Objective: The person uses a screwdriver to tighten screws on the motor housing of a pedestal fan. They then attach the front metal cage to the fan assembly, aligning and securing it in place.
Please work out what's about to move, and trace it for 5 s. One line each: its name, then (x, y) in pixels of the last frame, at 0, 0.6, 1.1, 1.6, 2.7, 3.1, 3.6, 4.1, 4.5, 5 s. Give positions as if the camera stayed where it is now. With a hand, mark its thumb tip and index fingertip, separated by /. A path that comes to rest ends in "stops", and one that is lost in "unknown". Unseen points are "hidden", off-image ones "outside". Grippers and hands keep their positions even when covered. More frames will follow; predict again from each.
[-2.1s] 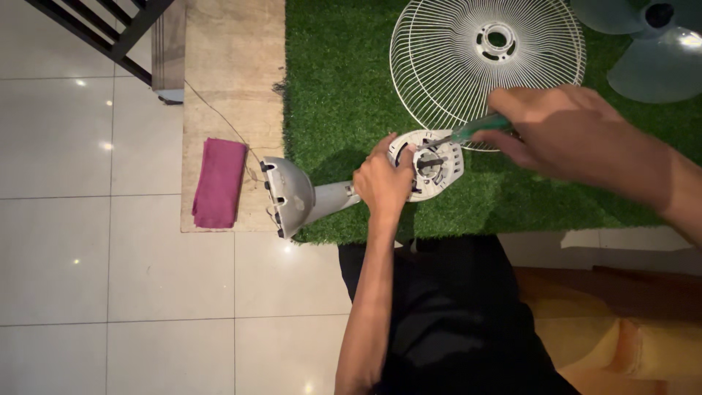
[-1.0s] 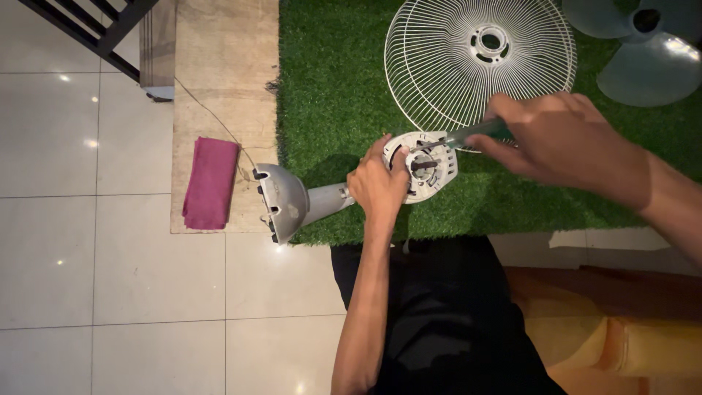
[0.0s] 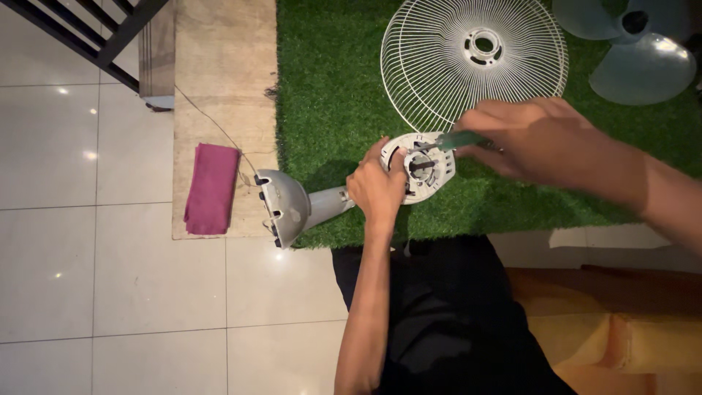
green-handled screwdriver: (450, 140) (443, 143) (450, 137) (449, 134) (447, 152) (450, 159) (459, 154) (452, 158) (460, 152) (454, 156)
right hand: (459, 162)/(467, 136) (450, 154)/(482, 137) (461, 152)/(492, 128) (457, 144)/(480, 114) (452, 156)/(482, 156) (466, 173)/(456, 150) (463, 172)/(488, 145) (460, 177)/(489, 166) (487, 172)/(494, 136) (457, 172)/(480, 155)

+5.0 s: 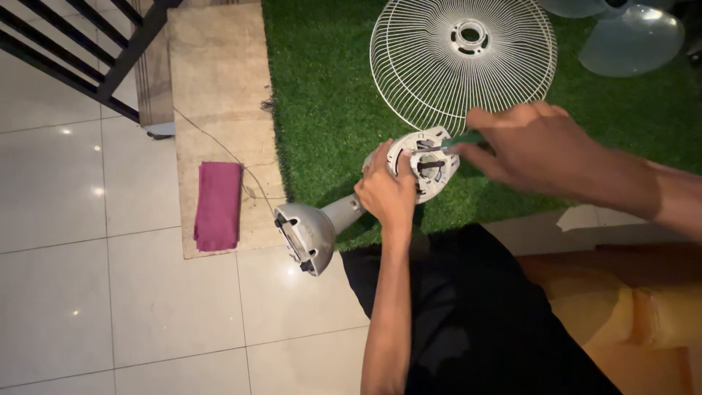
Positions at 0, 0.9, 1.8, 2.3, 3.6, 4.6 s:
green-handled screwdriver: (456, 143) (458, 147) (452, 135) (446, 144) (462, 132) (450, 127)
right hand: (461, 157)/(481, 139) (466, 161)/(479, 132) (460, 136)/(481, 120) (455, 162)/(476, 146) (472, 140)/(486, 115) (459, 137)/(473, 116)

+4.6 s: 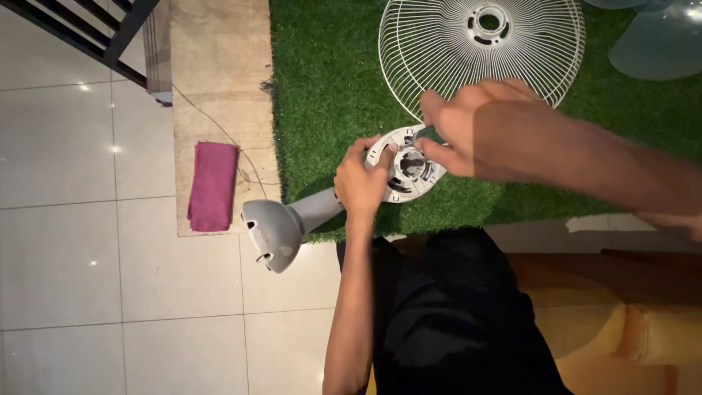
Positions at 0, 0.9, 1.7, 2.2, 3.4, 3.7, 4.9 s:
green-handled screwdriver: (423, 135) (429, 115) (440, 104) (451, 104) (473, 109) (484, 113) (512, 92)
white fan body with motor housing and base: (331, 202) (331, 202) (352, 190) (354, 197) (354, 199) (355, 202) (380, 192)
left hand: (391, 147)/(376, 139) (380, 152)/(374, 130) (369, 195)/(366, 166) (375, 200)/(371, 149) (382, 196)/(370, 148) (381, 193)/(374, 147) (399, 164)/(391, 130)
right hand: (431, 147)/(450, 124) (438, 123)/(442, 89) (454, 105)/(462, 85) (481, 102)/(474, 71) (492, 111)/(508, 91) (515, 117)/(505, 96) (545, 80)/(553, 85)

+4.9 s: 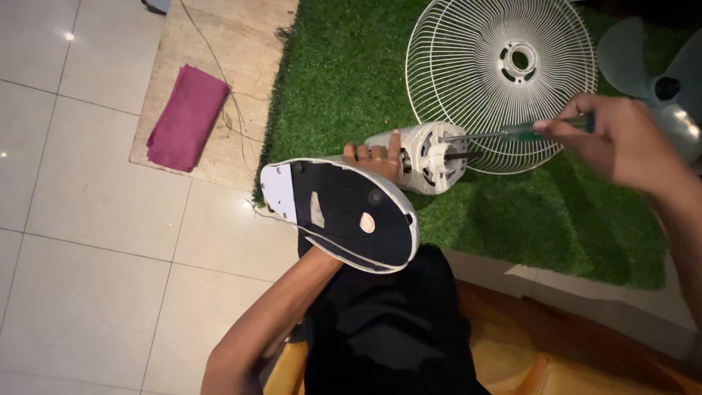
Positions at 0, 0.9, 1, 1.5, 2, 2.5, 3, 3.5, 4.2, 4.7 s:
green-handled screwdriver: (516, 132) (517, 138) (519, 137) (520, 139) (518, 137) (519, 139) (514, 139) (498, 138) (433, 108) (411, 90)
white fan body with motor housing and base: (362, 187) (355, 185) (355, 184) (355, 181) (354, 176) (356, 171) (362, 176) (337, 173) (305, 190) (300, 194)
left hand: (389, 166)/(392, 131) (384, 172)/(392, 134) (384, 168)/(392, 134) (385, 167)/(393, 134) (387, 164)/(391, 135) (388, 168)/(391, 138) (393, 172)/(400, 137) (363, 177)/(374, 135) (354, 202)/(350, 152) (353, 161)/(348, 140)
right hand: (549, 130)/(552, 138) (546, 148)/(557, 135) (551, 153)/(551, 122) (541, 142)/(556, 148) (544, 128)/(553, 137) (540, 136)/(554, 145) (543, 125)/(548, 146) (522, 150)/(517, 127) (451, 132)/(450, 113) (427, 115)/(424, 101)

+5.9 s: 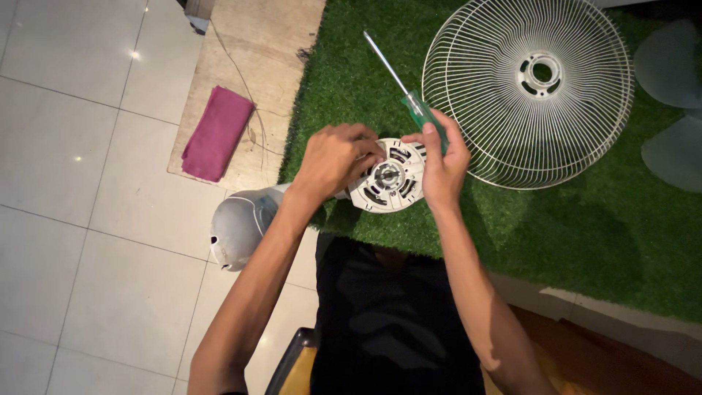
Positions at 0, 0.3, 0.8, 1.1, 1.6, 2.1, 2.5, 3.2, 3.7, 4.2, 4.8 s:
green-handled screwdriver: (411, 101) (412, 101) (414, 102) (415, 104) (416, 104) (417, 111) (439, 127) (442, 168) (432, 176) (433, 175) (420, 167)
white fan body with motor housing and base: (302, 194) (303, 195) (305, 199) (305, 202) (306, 202) (303, 201) (310, 192) stops
left hand: (379, 161)/(377, 157) (379, 162)/(377, 156) (384, 160)/(380, 154) (382, 167)/(388, 159) (385, 165)/(380, 160) (381, 157)/(385, 143) (374, 163)/(379, 139) (383, 169)/(386, 146) (383, 167)/(385, 144) stops
right hand: (426, 125)/(423, 111) (427, 125)/(424, 111) (429, 127)/(426, 112) (430, 128)/(427, 115) (431, 129)/(429, 114) (432, 131)/(431, 121) (471, 129)/(472, 120) (459, 174)/(468, 157) (443, 182)/(454, 165) (446, 180)/(456, 165) (428, 184)/(423, 161)

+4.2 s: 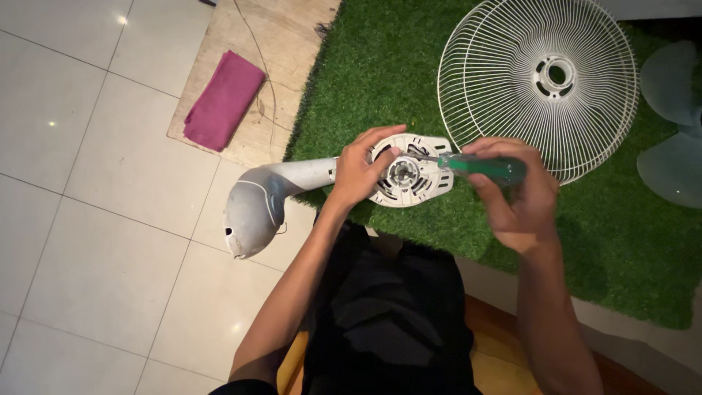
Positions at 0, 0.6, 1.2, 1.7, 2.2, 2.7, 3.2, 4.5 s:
green-handled screwdriver: (457, 162) (447, 153) (423, 139) (402, 136) (401, 138) (394, 126) (390, 133) (382, 137)
white fan body with motor housing and base: (324, 172) (322, 171) (316, 167) (313, 160) (311, 161) (312, 162) (310, 161) (306, 164)
left hand: (399, 152)/(403, 128) (394, 149)/(399, 125) (388, 144)/(393, 119) (380, 138)/(389, 114) (380, 136)/(388, 111) (380, 137)/(388, 112) (380, 137)/(389, 118) (376, 139)/(386, 125)
right hand: (471, 169)/(483, 154) (453, 171)/(451, 146) (448, 161)/(446, 127) (425, 153)/(431, 133) (408, 164)/(426, 129) (392, 145)/(431, 124) (389, 151)/(423, 126) (397, 155)/(395, 113)

